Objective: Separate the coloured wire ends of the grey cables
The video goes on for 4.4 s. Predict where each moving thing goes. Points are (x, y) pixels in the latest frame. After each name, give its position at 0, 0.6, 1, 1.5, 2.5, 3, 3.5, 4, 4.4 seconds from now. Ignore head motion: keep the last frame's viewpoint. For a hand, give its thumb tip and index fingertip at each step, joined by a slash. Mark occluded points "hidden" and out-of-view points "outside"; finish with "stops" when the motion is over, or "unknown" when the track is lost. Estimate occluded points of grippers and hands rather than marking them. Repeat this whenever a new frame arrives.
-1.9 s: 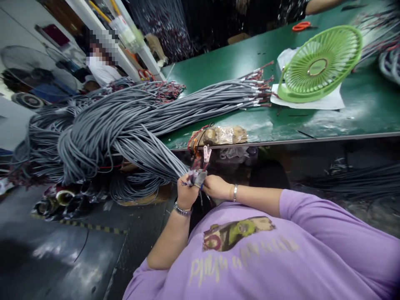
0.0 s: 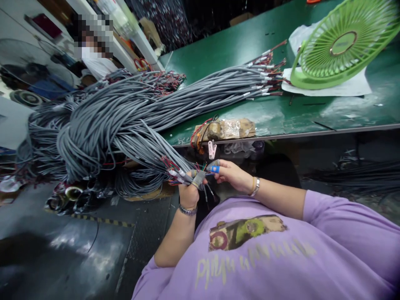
bunch of grey cables with coloured wire ends: (186, 178) (191, 176) (192, 177) (189, 178) (188, 164) (190, 162) (192, 162) (194, 162) (190, 170)
left hand: (203, 172)/(202, 179) (209, 175)/(207, 185) (209, 175)/(209, 183) (205, 174)/(205, 181) (208, 168)/(204, 176) (211, 168)/(207, 174) (212, 169)/(207, 175) (213, 168)/(208, 176) (210, 171)/(206, 181)
right hand: (209, 171)/(211, 171) (203, 172)/(206, 169) (208, 166)/(212, 166) (211, 171)/(211, 170) (213, 142)/(210, 155) (216, 142)/(210, 156) (214, 139)/(206, 152) (215, 138)/(206, 150) (212, 145)/(207, 151)

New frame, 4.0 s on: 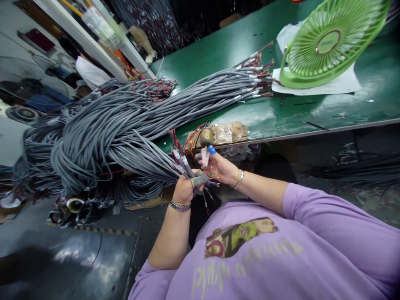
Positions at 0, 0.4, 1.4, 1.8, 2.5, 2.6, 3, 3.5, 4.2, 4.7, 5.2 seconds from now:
bunch of grey cables with coloured wire ends: (188, 171) (184, 179) (187, 176) (184, 179) (184, 178) (185, 178) (186, 178) (181, 181) (184, 180) (186, 179) (182, 184)
right hand: (208, 144)/(200, 157) (205, 152)/(201, 158) (206, 143)/(201, 156) (209, 143)/(200, 157) (208, 146)/(201, 159) (207, 144)/(201, 159) (206, 143)/(201, 156) (207, 148)/(201, 156) (207, 145)/(202, 157) (206, 146)/(200, 154) (206, 151)/(201, 156)

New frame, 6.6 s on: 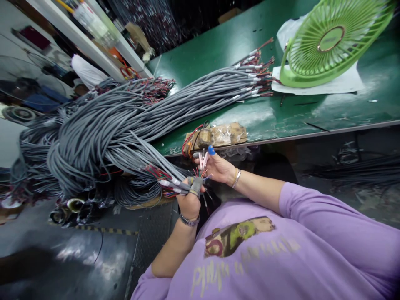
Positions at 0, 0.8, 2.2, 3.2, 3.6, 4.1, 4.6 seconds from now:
right hand: (206, 144)/(199, 157) (205, 154)/(199, 157) (206, 157)/(200, 168) (206, 178)/(209, 177) (200, 178)/(204, 179) (199, 180)/(205, 180) (207, 154)/(205, 166)

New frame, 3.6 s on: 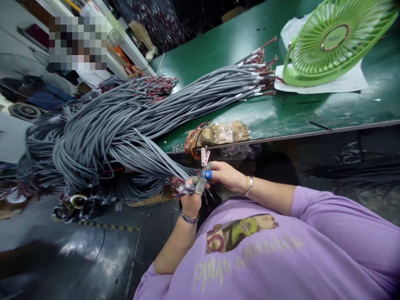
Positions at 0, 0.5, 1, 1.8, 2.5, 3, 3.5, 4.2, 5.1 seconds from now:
bunch of grey cables with coloured wire ends: (189, 187) (186, 187) (185, 187) (188, 179) (189, 180) (190, 184) (191, 187) (183, 183) (184, 186)
left hand: (203, 179)/(206, 186) (203, 180)/(206, 186) (201, 176)/(204, 182) (204, 172)/(206, 177) (205, 173)/(209, 181) unknown
right hand: (202, 175)/(206, 176) (201, 176)/(207, 177) (210, 151)/(207, 164) (210, 143)/(203, 159) (207, 142)/(201, 154) (208, 145)/(201, 157) (203, 175)/(209, 175) (207, 146)/(203, 159) (205, 149)/(203, 158)

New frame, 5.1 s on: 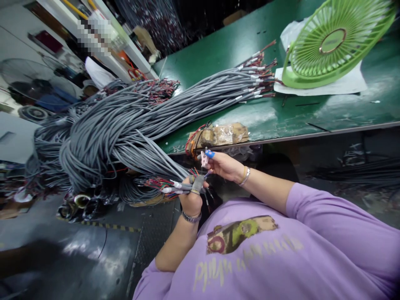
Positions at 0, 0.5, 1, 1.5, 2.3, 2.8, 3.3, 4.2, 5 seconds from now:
left hand: (200, 176)/(204, 182) (201, 174)/(204, 179) (202, 178)/(205, 184) (200, 175)/(203, 181) (202, 176)/(205, 185) (203, 182)/(207, 187) (211, 191)/(208, 188) (196, 181)/(199, 185) (203, 175)/(206, 180)
right hand: (205, 150)/(203, 159) (205, 144)/(201, 158) (211, 145)/(203, 161) (207, 152)/(207, 161) (212, 147)/(205, 161) (205, 179)/(209, 177) (203, 187)/(206, 183) (207, 177)/(207, 174) (206, 143)/(202, 155)

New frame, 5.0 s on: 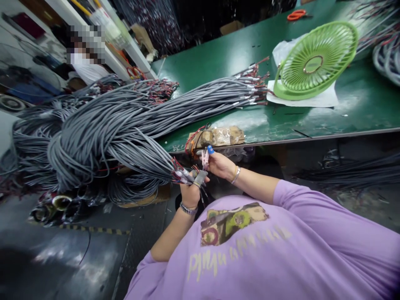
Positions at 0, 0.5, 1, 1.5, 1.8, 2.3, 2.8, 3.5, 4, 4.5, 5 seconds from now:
right hand: (206, 144)/(202, 154) (206, 145)/(203, 155) (207, 149)/(201, 156) (207, 147)/(200, 159) (206, 144)/(201, 155) (208, 149)/(201, 162) (204, 173)/(208, 173) (210, 145)/(204, 157) (204, 146)/(202, 154) (206, 145)/(200, 155) (207, 144)/(201, 156)

